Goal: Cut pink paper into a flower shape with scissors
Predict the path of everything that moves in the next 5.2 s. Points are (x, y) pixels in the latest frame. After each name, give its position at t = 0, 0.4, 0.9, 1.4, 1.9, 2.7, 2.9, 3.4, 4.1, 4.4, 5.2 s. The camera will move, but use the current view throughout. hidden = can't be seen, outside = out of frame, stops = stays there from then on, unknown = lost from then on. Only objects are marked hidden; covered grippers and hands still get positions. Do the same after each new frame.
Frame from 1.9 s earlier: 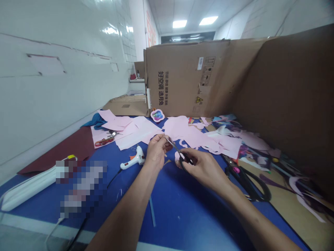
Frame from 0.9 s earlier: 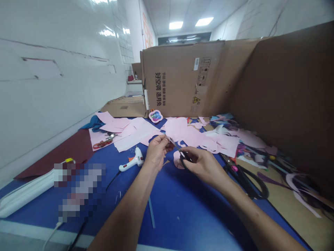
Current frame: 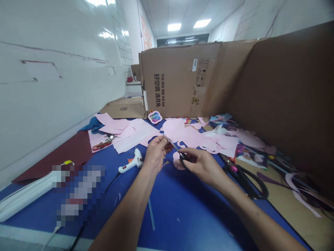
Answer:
pink paper piece with flower template: (168, 141) (169, 140) (168, 140) (169, 139) (170, 139) (171, 137) (171, 137) (171, 136) stops

